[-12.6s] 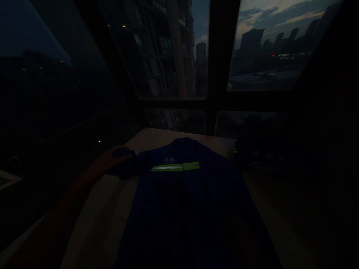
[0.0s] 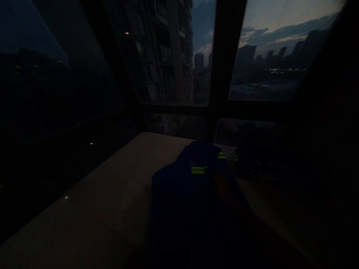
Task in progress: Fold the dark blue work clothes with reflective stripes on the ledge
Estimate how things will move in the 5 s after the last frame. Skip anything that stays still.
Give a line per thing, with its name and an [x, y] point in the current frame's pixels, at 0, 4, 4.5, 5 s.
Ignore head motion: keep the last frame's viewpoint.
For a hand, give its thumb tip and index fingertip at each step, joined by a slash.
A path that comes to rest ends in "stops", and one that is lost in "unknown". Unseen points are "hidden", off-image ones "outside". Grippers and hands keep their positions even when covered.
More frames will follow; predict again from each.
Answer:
dark blue work jacket with reflective stripes: [196, 209] [215, 204] [218, 208] [214, 190]

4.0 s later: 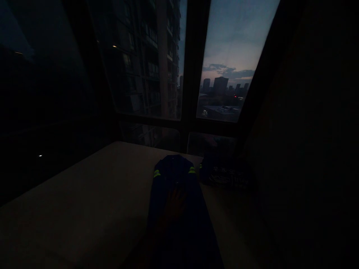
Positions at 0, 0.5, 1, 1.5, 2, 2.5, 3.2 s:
dark blue work jacket with reflective stripes: [179, 213] [178, 214] [177, 196] [176, 195] [174, 206] [174, 217] [170, 212]
left hand: [185, 205]/[187, 194] [179, 208]/[181, 199] unknown

